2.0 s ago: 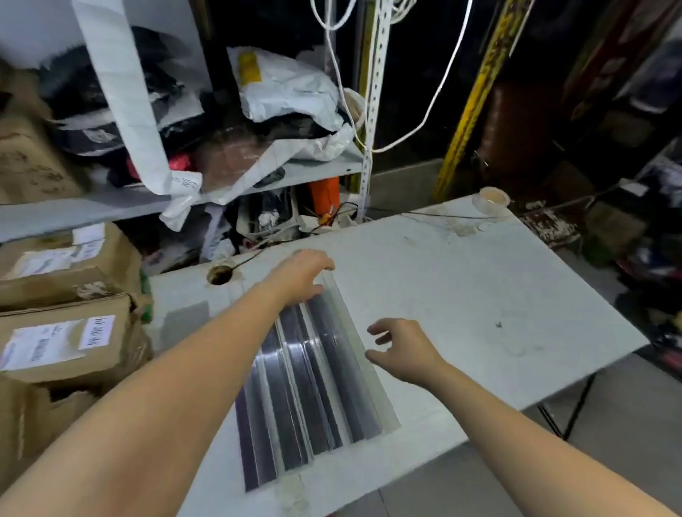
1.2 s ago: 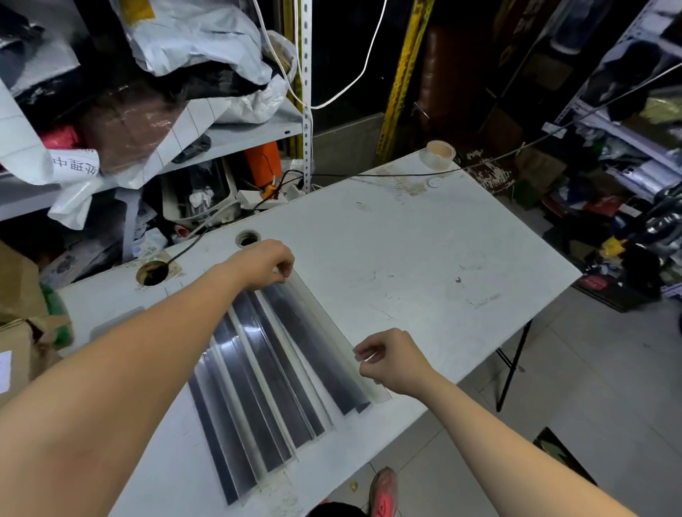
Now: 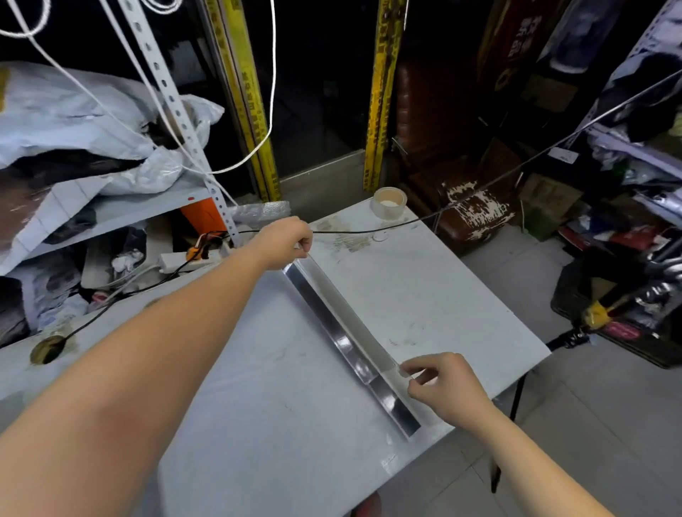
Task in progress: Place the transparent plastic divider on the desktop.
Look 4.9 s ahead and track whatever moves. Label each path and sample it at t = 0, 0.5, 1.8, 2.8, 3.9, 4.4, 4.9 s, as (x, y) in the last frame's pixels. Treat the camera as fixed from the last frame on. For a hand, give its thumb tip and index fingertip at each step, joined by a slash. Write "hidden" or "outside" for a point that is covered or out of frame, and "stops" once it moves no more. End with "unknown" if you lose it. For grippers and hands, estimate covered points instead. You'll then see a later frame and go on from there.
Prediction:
clear plastic divider with dark strip: (352, 336) (395, 318) (403, 307) (397, 307) stops
left hand: (302, 252)/(304, 251) (353, 238)/(355, 238) (370, 231)/(374, 226) (320, 234)/(316, 217) (19, 428)/(21, 390) (78, 399)/(104, 380) (96, 383)/(99, 382)
right hand: (413, 388)/(399, 375) (450, 366)/(437, 355) (458, 356)/(445, 344) (404, 310)/(405, 281) (146, 417)/(150, 368) (102, 480)/(130, 432) (140, 503)/(142, 469)

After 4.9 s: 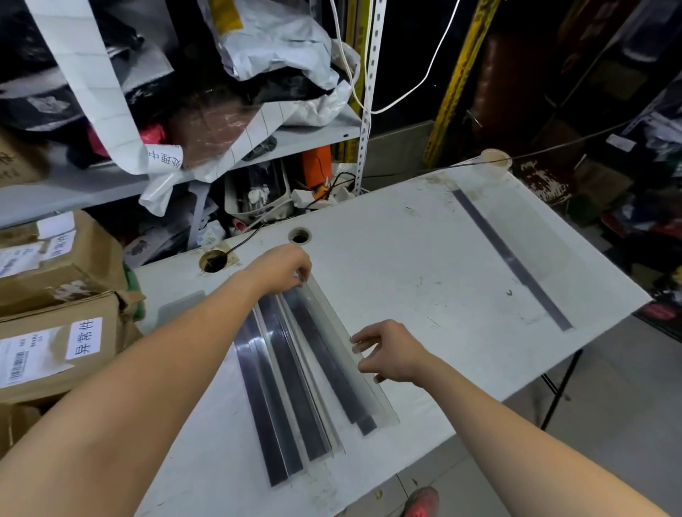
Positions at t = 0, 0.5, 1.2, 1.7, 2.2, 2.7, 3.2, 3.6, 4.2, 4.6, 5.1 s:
clear plastic divider with dark strip: (332, 352) (401, 332) (473, 300) (455, 283) stops
left hand: (299, 280)/(301, 279) (343, 250)/(344, 248) (426, 210)/(427, 208) (417, 199)/(418, 197) (416, 203)/(420, 194) (409, 200)/(404, 184) (345, 237)/(326, 227) (261, 315)/(243, 304) (239, 316)/(232, 301) (266, 295)/(271, 281) (275, 301)/(280, 295)
right hand: (369, 367)/(356, 346) (452, 355)/(433, 342) (529, 329)/(511, 313) (511, 308)/(494, 294) (509, 308)/(495, 293) (498, 274)/(497, 265) (447, 265)/(443, 240) (387, 291)/(376, 259) (321, 336)/(320, 308) (307, 362)/(314, 339) (326, 391)/(317, 373)

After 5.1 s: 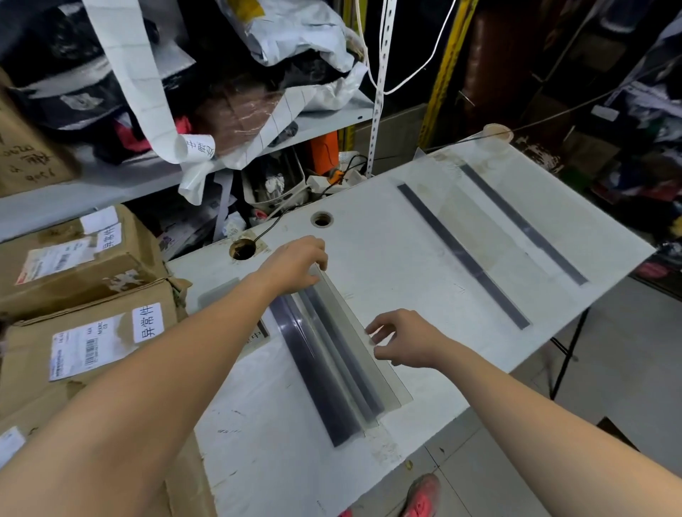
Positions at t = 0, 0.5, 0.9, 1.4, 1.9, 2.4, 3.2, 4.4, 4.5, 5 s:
clear plastic divider with dark strip: (350, 343) (346, 340) (376, 329) (404, 303) (406, 284) (406, 284) (405, 279) stops
left hand: (317, 276)/(322, 271) (315, 274)/(318, 275) (327, 248)/(328, 247) (356, 214)/(358, 216) (364, 198)/(365, 197) (370, 198)/(372, 194) (337, 225)/(324, 208) (288, 316)/(300, 296) (289, 318)/(304, 302) (274, 303)/(280, 307)
right hand: (380, 351)/(368, 337) (392, 361)/(376, 344) (441, 357)/(422, 346) (471, 338)/(452, 324) (469, 316)/(451, 302) (472, 316)/(453, 301) (443, 282)/(436, 252) (336, 352)/(335, 321) (336, 360)/(334, 328) (355, 369)/(337, 340)

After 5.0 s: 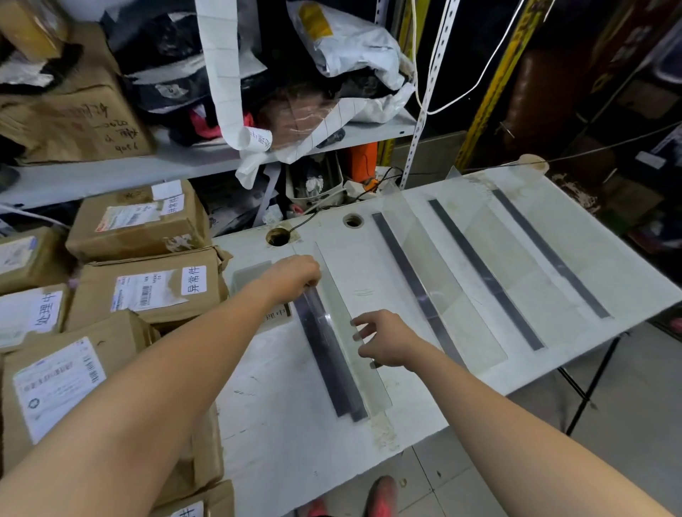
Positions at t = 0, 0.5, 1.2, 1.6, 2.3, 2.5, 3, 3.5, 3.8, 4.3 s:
clear plastic divider with dark strip: (339, 343) (362, 329) (355, 305) (353, 303) (360, 306) (360, 306) (374, 315) (353, 315) (361, 307) (357, 311)
left hand: (302, 283)/(307, 288) (309, 250)/(314, 253) (322, 217)/(322, 217) (321, 219)/(322, 220) (318, 227)/(326, 216) (296, 242)/(300, 235) (291, 289)/(290, 269) (327, 269)/(338, 253) (325, 243)/(344, 229) (334, 235)/(336, 235)
right hand: (368, 353)/(355, 326) (406, 346)/(379, 328) (396, 326)/(374, 306) (391, 331)/(373, 308) (385, 335)/(378, 309) (379, 315)/(378, 290) (405, 324)/(411, 308) (384, 321)/(376, 302) (387, 312)/(379, 294) (388, 327)/(377, 309)

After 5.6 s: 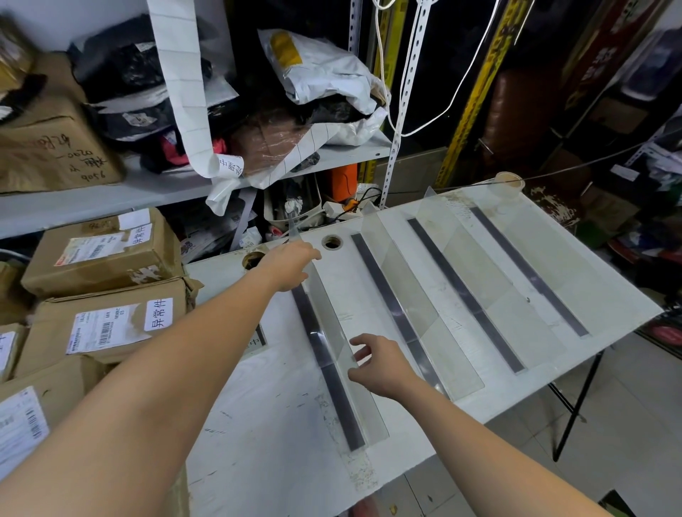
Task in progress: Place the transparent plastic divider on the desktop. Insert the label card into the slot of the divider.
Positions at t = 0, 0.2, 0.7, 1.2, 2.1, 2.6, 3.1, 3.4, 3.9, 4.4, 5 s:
label card holder reading 异常件: hidden hidden hidden (237, 323) (240, 324) (249, 290) (250, 282) (252, 283) (261, 274) (316, 241) (345, 232)
label card holder reading 待处理: hidden hidden hidden hidden (242, 333) (242, 333) (242, 332) (237, 345) (242, 340) (246, 289) (267, 268)
label card holder reading 处理中: (255, 341) (255, 341) (255, 341) (255, 341) (255, 341) (255, 341) (255, 341) (243, 356) (240, 371) stops
left hand: (305, 270)/(318, 252) (303, 269)/(314, 247) (244, 296)/(244, 275) (226, 327)/(224, 310) (219, 328)/(219, 318) (218, 331)/(226, 322) (239, 327)/(242, 325) (232, 341)/(230, 346) (232, 325)/(228, 335) (234, 277)/(226, 290) (261, 258)/(259, 263)
right hand: (350, 373)/(350, 343) (349, 371)/(352, 340) (308, 320)/(302, 288) (256, 324)/(248, 307) (257, 303)/(257, 311) (266, 265)/(266, 275) (269, 258)/(265, 264) (270, 259)/(267, 264) (281, 248)/(276, 253) (340, 217)/(333, 220) (366, 213)/(361, 215)

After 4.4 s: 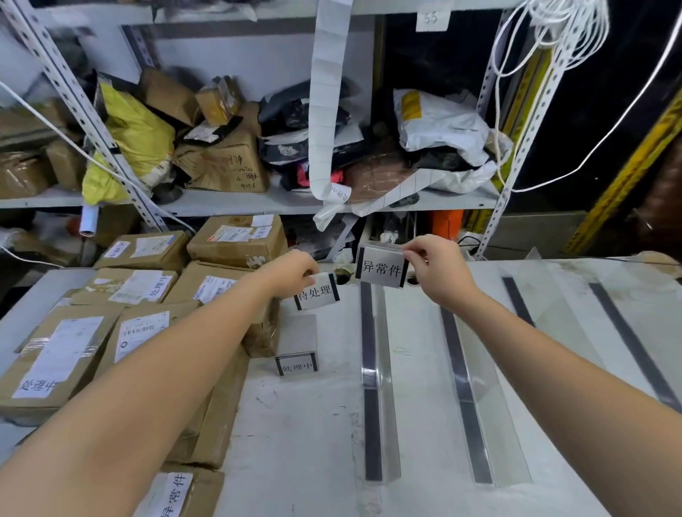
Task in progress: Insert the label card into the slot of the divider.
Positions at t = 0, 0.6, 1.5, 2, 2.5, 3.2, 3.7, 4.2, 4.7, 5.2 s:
label card holder reading 异常件: (382, 267) (415, 267) (424, 266) (462, 265) (597, 273) (618, 303) (592, 311) (600, 311) stops
label card holder reading 待处理: (317, 291) (342, 281) (341, 299) stops
left hand: (312, 279)/(302, 287) (340, 272)/(337, 275) (340, 291)/(340, 291) (360, 259)/(356, 259) (469, 268)/(456, 260) (519, 274)/(501, 266) (507, 282)/(489, 266) (488, 271)/(470, 257) (380, 265)/(367, 246) (294, 310)/(296, 286)
right hand: (410, 251)/(404, 252) (440, 254)/(435, 256) (451, 258)/(448, 260) (493, 256)/(486, 259) (638, 260)/(628, 263) (644, 294)/(640, 300) (618, 304)/(610, 305) (588, 282)/(586, 266) (489, 269)/(488, 247) (343, 310)/(342, 290)

